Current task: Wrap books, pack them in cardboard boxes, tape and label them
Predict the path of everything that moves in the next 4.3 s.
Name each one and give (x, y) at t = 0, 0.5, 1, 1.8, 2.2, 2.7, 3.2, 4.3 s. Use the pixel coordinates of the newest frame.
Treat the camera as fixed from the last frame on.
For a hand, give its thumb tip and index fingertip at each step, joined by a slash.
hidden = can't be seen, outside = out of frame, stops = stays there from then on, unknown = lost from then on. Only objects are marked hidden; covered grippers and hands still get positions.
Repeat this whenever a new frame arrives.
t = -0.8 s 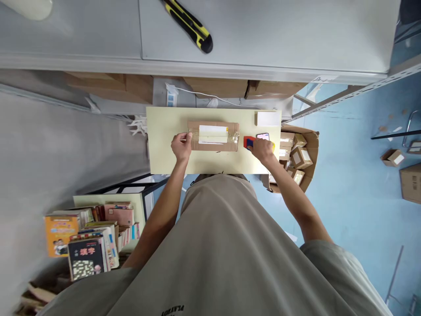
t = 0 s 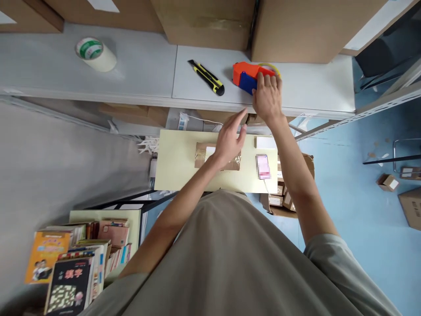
white label sticker: hidden hidden hidden hidden hidden (263, 142) (264, 141) (282, 147)
left hand: (242, 124)/(247, 108) (214, 154)/(201, 152) (200, 155)/(199, 159) (197, 159)/(198, 155) (239, 157)/(239, 151) (252, 148)/(253, 146) (256, 144)/(255, 144) (274, 149)/(276, 143)
right hand: (251, 86)/(258, 68) (231, 157)/(243, 153) (240, 157)/(241, 153) (256, 168)/(259, 165) (273, 152)/(272, 152) unknown

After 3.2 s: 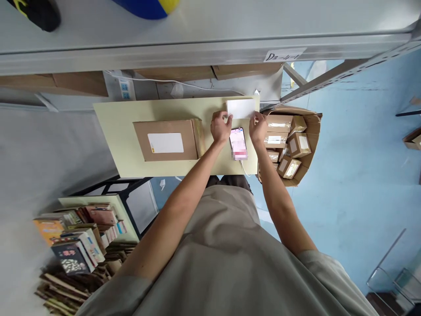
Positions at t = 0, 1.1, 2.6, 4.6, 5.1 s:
white label sticker: (241, 108) (268, 115) (282, 121) (99, 184) (94, 179)
left hand: (230, 114)/(229, 114) (255, 120)/(260, 109) (253, 122)/(255, 105) (96, 185)/(100, 183) unknown

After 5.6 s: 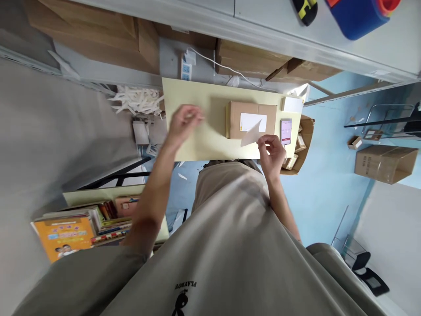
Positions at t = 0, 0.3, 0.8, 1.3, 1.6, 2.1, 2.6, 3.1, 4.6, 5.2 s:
white label sticker: (252, 133) (261, 130) (269, 130) (275, 136) (276, 135) (261, 125) (256, 122) stops
left hand: (201, 110)/(196, 113) (254, 132)/(244, 135) (250, 129)/(240, 136) (255, 135)/(247, 140) (254, 135)/(243, 140) (242, 119)/(236, 127) (239, 116)/(236, 121) (239, 116)/(236, 122) (235, 120)/(237, 122) (236, 128)/(235, 122)
right hand: (260, 139)/(259, 143) (253, 144)/(251, 144) (273, 132)/(270, 132) (271, 135)/(267, 141) (273, 136)/(272, 142) (262, 123)/(263, 131) (260, 123)/(259, 127) (261, 124)/(259, 126) (243, 120)/(240, 122) (239, 123)/(238, 120)

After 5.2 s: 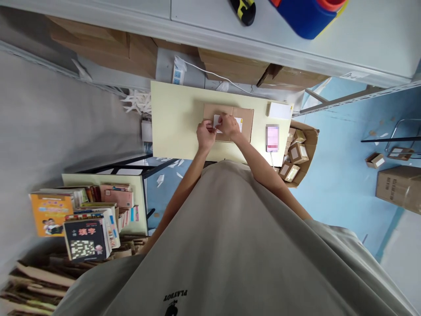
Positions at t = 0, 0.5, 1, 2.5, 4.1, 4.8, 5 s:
small taped cardboard box: (228, 123) (228, 123) (228, 123) (228, 123) (237, 154) (336, 164) (316, 152)
white label sticker: (228, 124) (227, 124) (228, 125) (228, 125) hidden (339, 153) (320, 153)
left hand: (215, 131)/(213, 124) (214, 133)/(210, 124) (208, 133)/(206, 125) (233, 137)/(232, 138) (216, 149)/(211, 143) (314, 168)/(312, 162) (304, 171)/(302, 167)
right hand: (218, 125)/(218, 123) (218, 128)/(219, 123) (249, 136)/(253, 135) (234, 139)/(238, 137) (263, 170)/(257, 155) (347, 172)/(344, 169) (326, 164)/(323, 162)

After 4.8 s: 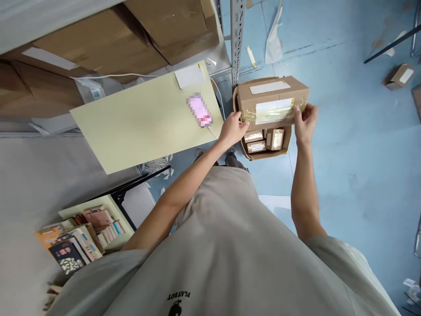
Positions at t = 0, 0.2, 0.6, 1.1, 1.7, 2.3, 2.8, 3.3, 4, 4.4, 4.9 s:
small taped cardboard box: (272, 103) (251, 101) (251, 101) hidden hidden hidden hidden hidden hidden hidden hidden
white label sticker: (270, 87) (250, 100) (250, 100) hidden hidden hidden hidden hidden hidden hidden hidden
stack of books with black cover on top: (68, 256) (68, 256) (68, 256) (68, 256) (68, 256) (78, 256) (78, 257) (91, 248) (89, 251) (94, 250) (71, 256)
small pink book: (99, 219) (99, 219) (99, 219) (99, 219) (99, 219) (99, 219) (99, 219) (99, 219) (93, 214) (88, 214) (19, 243)
left hand: (249, 122)/(247, 115) (248, 131)/(245, 127) (216, 161)/(217, 159) (121, 208)/(125, 199) (78, 279)/(88, 269) (89, 267)/(91, 266) (87, 271)/(88, 269) (91, 266)/(93, 267) (83, 260)/(78, 267) (86, 259)/(81, 266) (59, 264)/(54, 268)
right hand: (296, 107)/(298, 105) (277, 109)/(280, 109) (245, 136)/(248, 133) (111, 188)/(119, 178) (48, 260)/(64, 244) (62, 251)/(72, 240) (60, 254)/(70, 241) (82, 214)/(89, 208) (92, 209)/(99, 206) (93, 208)/(98, 206) (19, 232)/(50, 217)

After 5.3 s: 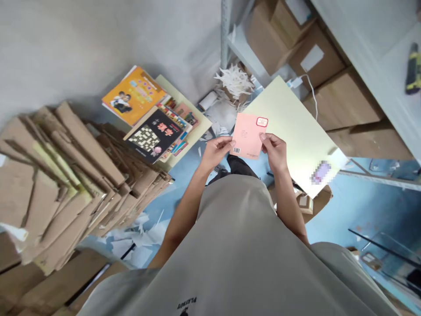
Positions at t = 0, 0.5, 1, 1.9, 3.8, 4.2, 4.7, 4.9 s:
small pink book: (249, 135) (363, 133) (408, 128) (420, 118) (343, 118) (348, 116) (371, 121) (374, 119)
left hand: (237, 141)/(236, 141) (304, 141)/(303, 139) (334, 128)/(318, 126) (338, 121)/(321, 122) (315, 126)/(308, 125) (298, 124)/(290, 119) (314, 126)/(299, 126) (315, 124)/(303, 124)
right hand: (261, 133)/(258, 143) (315, 138)/(306, 135) (354, 137)/(333, 136) (354, 136)/(339, 133) (297, 137)/(286, 137) (317, 130)/(311, 127) (328, 132)/(319, 130) (333, 132)/(321, 130)

